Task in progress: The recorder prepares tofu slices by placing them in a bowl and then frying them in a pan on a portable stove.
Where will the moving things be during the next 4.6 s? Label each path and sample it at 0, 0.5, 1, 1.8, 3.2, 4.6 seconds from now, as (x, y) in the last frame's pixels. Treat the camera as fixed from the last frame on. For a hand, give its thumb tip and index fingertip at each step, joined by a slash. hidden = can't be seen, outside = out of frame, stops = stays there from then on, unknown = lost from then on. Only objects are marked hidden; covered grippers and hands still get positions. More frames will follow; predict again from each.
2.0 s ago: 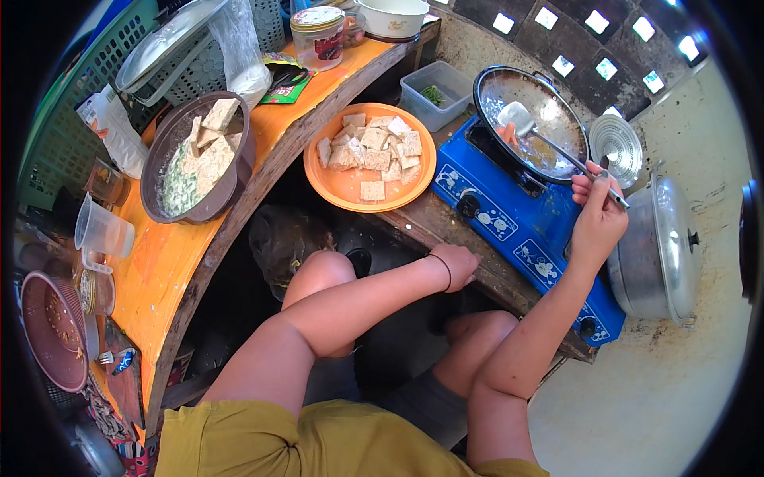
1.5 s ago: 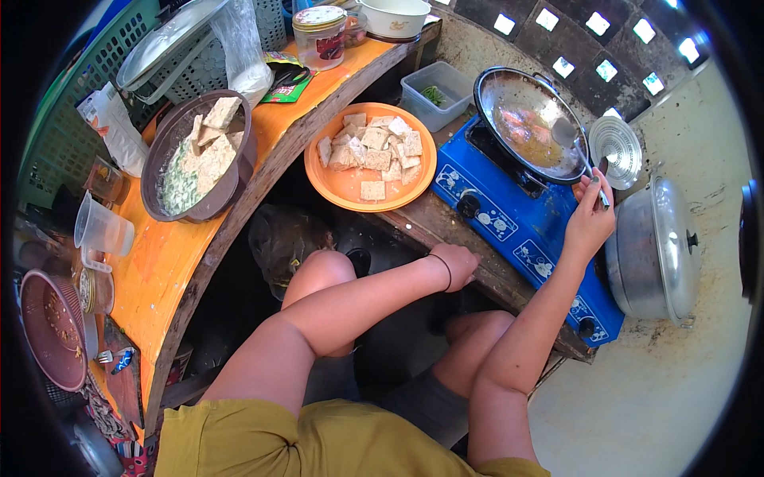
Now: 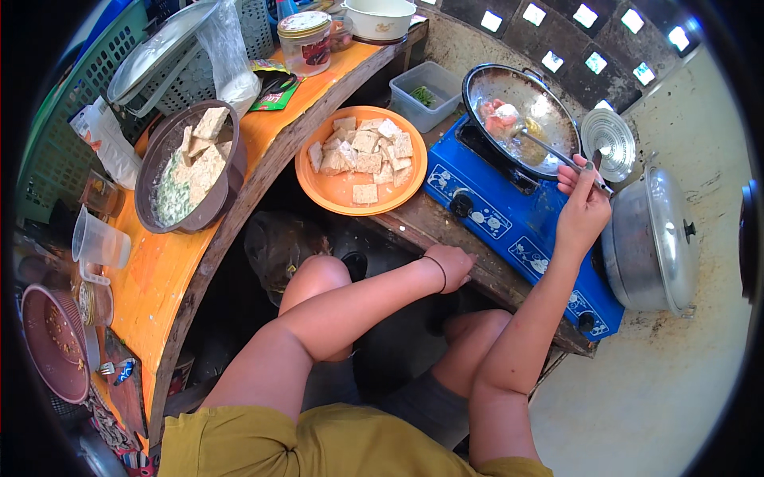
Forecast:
metal spatula: (549, 149) (543, 142) (569, 149) (552, 143) (555, 159) (556, 145)
pink sausage pieces: (495, 116) (504, 136) (514, 125) (509, 132) (509, 118) (502, 132)

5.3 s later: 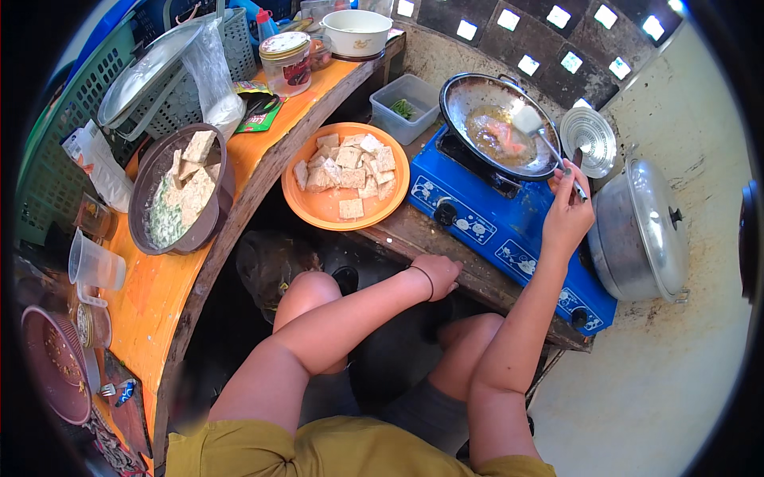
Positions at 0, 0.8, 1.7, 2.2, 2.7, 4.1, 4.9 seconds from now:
metal spatula: (552, 148) (534, 160) (530, 160) (529, 148) (526, 153) (529, 151) (536, 160)
pink sausage pieces: (504, 136) (483, 129) (483, 132) (475, 133) (484, 139) stops

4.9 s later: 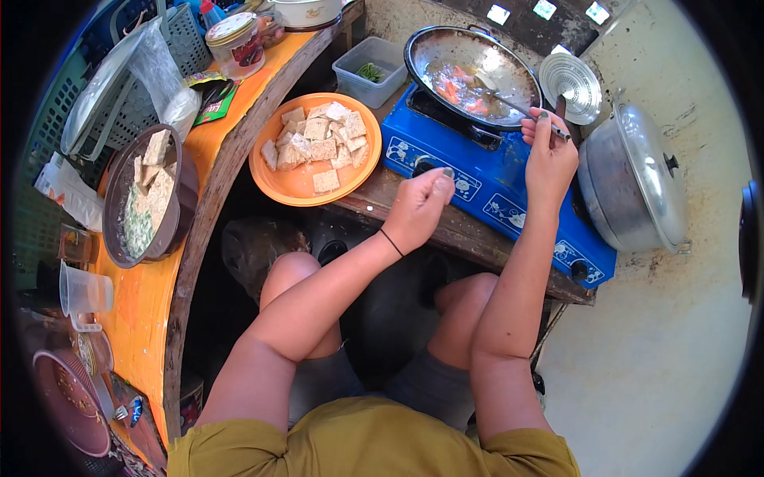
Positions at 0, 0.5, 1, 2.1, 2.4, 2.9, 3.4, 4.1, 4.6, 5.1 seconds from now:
metal spatula: (516, 107) (522, 92) (512, 110) (539, 114) (521, 103) (511, 93) (515, 90) (531, 97) (516, 110) (525, 92)
pink sausage pieces: (460, 91) (467, 89) (464, 87) (479, 93) (480, 91) (467, 94) (464, 91) (475, 85) (471, 84) (468, 89)
left hand: (452, 180)/(446, 202) (442, 198)/(430, 200) (438, 197)/(414, 175) (425, 166)/(417, 182) (451, 191)/(458, 183) (453, 187)/(458, 191) (459, 214)/(462, 214) stops

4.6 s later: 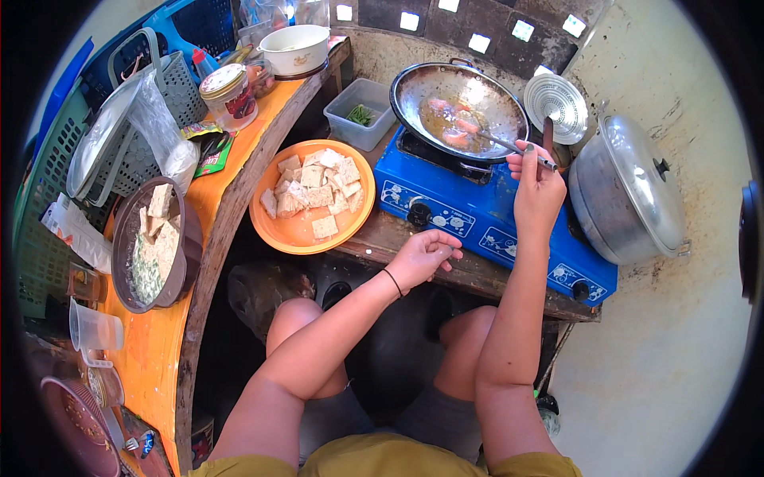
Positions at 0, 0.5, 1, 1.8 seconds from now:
metal spatula: (501, 143) (508, 124) (499, 142) (495, 140)
pink sausage pieces: (455, 123) (453, 128) (448, 124) (456, 140)

